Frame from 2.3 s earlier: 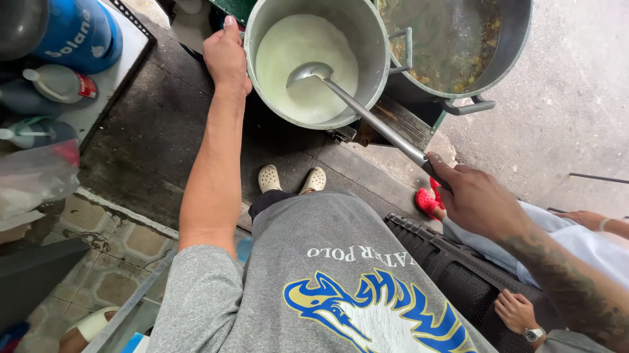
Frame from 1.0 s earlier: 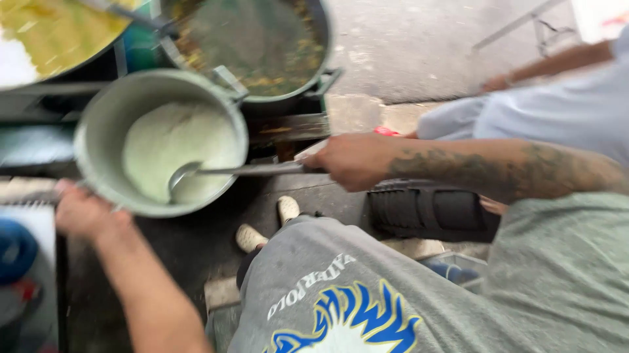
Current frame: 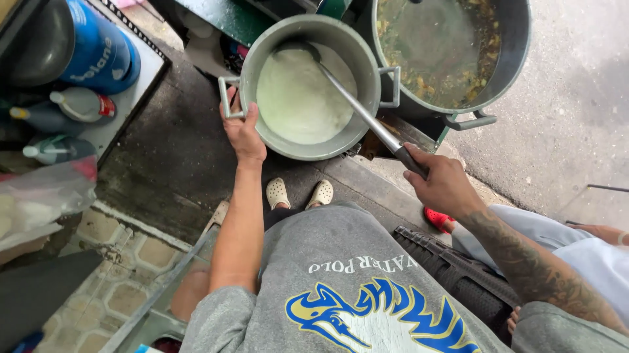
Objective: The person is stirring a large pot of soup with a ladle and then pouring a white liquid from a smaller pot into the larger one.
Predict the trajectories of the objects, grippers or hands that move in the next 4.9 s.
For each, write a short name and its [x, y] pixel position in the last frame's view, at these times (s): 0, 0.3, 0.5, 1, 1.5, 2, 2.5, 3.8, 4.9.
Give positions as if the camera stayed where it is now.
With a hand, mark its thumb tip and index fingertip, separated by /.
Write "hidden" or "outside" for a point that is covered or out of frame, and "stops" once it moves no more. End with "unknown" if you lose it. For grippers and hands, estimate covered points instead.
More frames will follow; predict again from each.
long metal ladle with black grip: [358, 108] [360, 103] [365, 106] [349, 125] [370, 138] [345, 118] [354, 102] [373, 138] [361, 93]
smaller two-handled aluminum pot: [310, 87] [318, 75] [321, 78] [318, 73] [316, 75] [315, 75] [313, 76] [310, 80] [307, 81]
left hand: [256, 102]/[233, 90] [283, 106]/[245, 85] [300, 118]/[254, 102] [274, 111]/[244, 69] [270, 101]/[246, 61] [269, 99]/[247, 61] [287, 123]/[247, 90] [269, 117]/[241, 83] [267, 117]/[242, 84]
right hand: [404, 178]/[403, 147] [410, 171]/[409, 143] [409, 174]/[407, 145] [416, 188]/[401, 154] [448, 192]/[431, 163] [400, 183]/[392, 151] [403, 169]/[402, 143] [459, 187]/[436, 157] [433, 148]/[415, 116]

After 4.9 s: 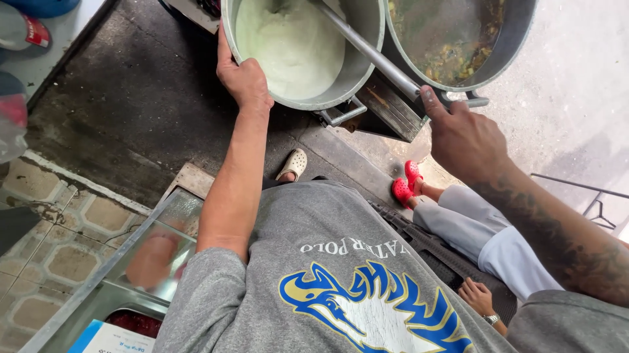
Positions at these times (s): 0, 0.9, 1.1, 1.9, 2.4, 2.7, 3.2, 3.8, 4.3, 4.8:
long metal ladle with black grip: [369, 51] [369, 100] [353, 87] [344, 87] [382, 100] [364, 99] [357, 65] [399, 80] [392, 81] [354, 61]
smaller two-handled aluminum pot: [303, 29] [303, 30] [302, 31] [303, 38] [305, 40] [306, 36] [313, 44] [307, 37] [310, 37] [317, 40]
left hand: [252, 68]/[224, 21] [253, 69]/[225, 24] [254, 68]/[224, 22] [241, 37]/[217, 22] [240, 41]/[224, 24] [241, 45]/[221, 25] [247, 43]/[245, 34] [245, 45]/[222, 29] [248, 48]/[229, 29] [245, 60]/[232, 78]
right hand: [439, 124]/[424, 85] [447, 171]/[431, 135] [420, 162]/[411, 128] [422, 152]/[402, 115] [479, 147]/[452, 109] [449, 154]/[430, 119] [426, 120]/[414, 85] [490, 135]/[469, 94] [493, 117]/[466, 88] [444, 99]/[422, 69]

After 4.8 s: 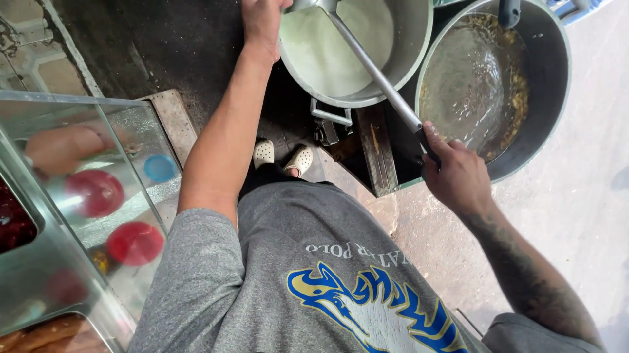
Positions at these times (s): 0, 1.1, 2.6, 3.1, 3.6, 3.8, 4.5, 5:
long metal ladle with black grip: [375, 75] [392, 81] [392, 116] [369, 79] [368, 78] [361, 88] [427, 117] [393, 74]
left hand: outside/[261, 5] [287, 50]/outside [285, 25]/outside [286, 25]/[273, 2] [290, 34]/[274, 12] [291, 33]/[275, 10] [289, 29]/[273, 5] [285, 28]/[269, 5]
right hand: [428, 159]/[426, 120] [411, 169]/[424, 139] [457, 190]/[449, 151] [406, 169]/[411, 136] [381, 172]/[394, 139] [383, 179]/[391, 143] [489, 189]/[481, 152] [469, 138]/[451, 107]

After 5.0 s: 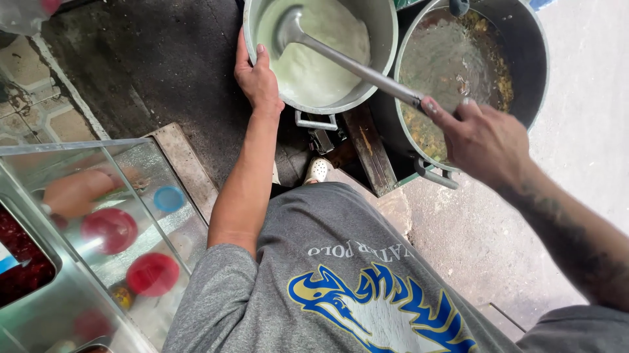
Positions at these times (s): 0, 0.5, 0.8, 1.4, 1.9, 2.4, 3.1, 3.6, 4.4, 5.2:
long metal ladle with black grip: [366, 73] [393, 59] [425, 95] [421, 108] [427, 96] [448, 118] [421, 84] [400, 65] [359, 89] [358, 90]
smaller two-handled aluminum pot: [320, 37] [318, 41] [322, 24] [297, 29] [299, 35] [312, 34] [327, 31] [324, 32] [325, 36] [327, 46]
left hand: [261, 47]/[243, 29] [260, 51]/[243, 31] [269, 53]/[244, 30] [247, 39]/[218, 16] [255, 44]/[241, 25] [267, 17]/outside [293, 39]/[287, 11] [268, 49]/[247, 30] stops
right hand: [449, 121]/[426, 94] [470, 110]/[458, 80] [490, 160]/[465, 129] [418, 156]/[406, 160] [416, 141]/[401, 149] [453, 157]/[435, 162] [433, 142]/[426, 130] [451, 144]/[437, 108] [422, 160]/[413, 128] [409, 151]/[402, 129]

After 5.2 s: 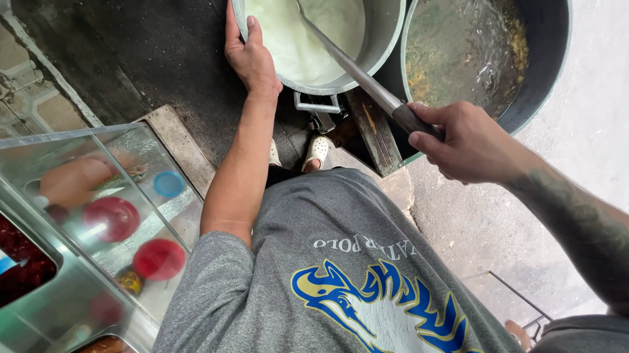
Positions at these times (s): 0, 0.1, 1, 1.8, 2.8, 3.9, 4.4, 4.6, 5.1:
long metal ladle with black grip: [354, 71] [353, 76] [394, 96] [401, 89] [375, 55] [376, 83] [375, 42] [378, 44] [373, 46]
smaller two-handled aluminum pot: [318, 18] [318, 19] [315, 19] [317, 24] [316, 31] [315, 17] [315, 8] [316, 8] [320, 5]
left hand: [251, 18]/[231, 0] [251, 18]/[230, 2] [248, 22]/[227, 4] [250, 21]/[228, 6] [249, 19]/[237, 4] [255, 25]/[230, 5] [253, 22]/[231, 2] [253, 66]/outside [276, 61]/[264, 31]
right hand: [411, 139]/[402, 113] [420, 145]/[407, 122] [470, 153]/[456, 118] [492, 139]/[470, 100] [445, 107]/[429, 69] [457, 146]/[439, 109] [419, 122]/[422, 84] [420, 123]/[423, 83] [414, 121]/[415, 89]

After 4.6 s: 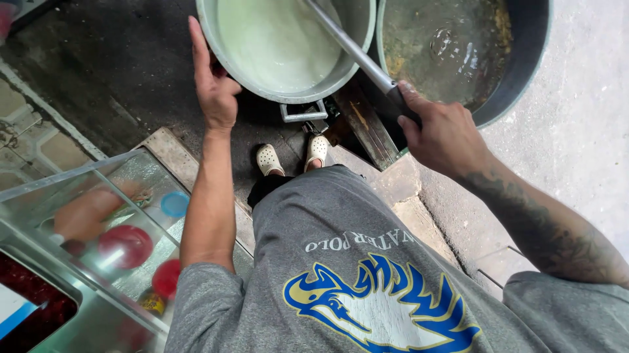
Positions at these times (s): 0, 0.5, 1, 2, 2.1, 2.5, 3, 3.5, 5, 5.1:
long metal ladle with black grip: [352, 47] [347, 50] [330, 78] [321, 48] [323, 35] [374, 71] [337, 98] [366, 68] [424, 159] [429, 159]
smaller two-handled aluminum pot: [286, 20] [289, 17] [290, 20] [291, 5] [291, 7] [290, 7] [292, 8] [291, 11] [313, 31] [315, 37]
left hand: [234, 85]/[192, 22] [254, 78]/[238, 51] [264, 77]/[236, 63] [261, 78]/[236, 66] [261, 79]/[234, 65] [260, 81]/[231, 66] [264, 85]/[235, 70] [267, 98]/[238, 68] [292, 113]/[269, 110] [296, 120]/[271, 116]
right hand: [405, 119]/[402, 79] [397, 120]/[395, 86] [401, 149]/[392, 112] [394, 132]/[383, 97] [396, 124]/[385, 88] [432, 151]/[429, 116] [400, 161]/[386, 131] [420, 142]/[419, 110] [467, 250]/[482, 224] [476, 250]/[485, 223]

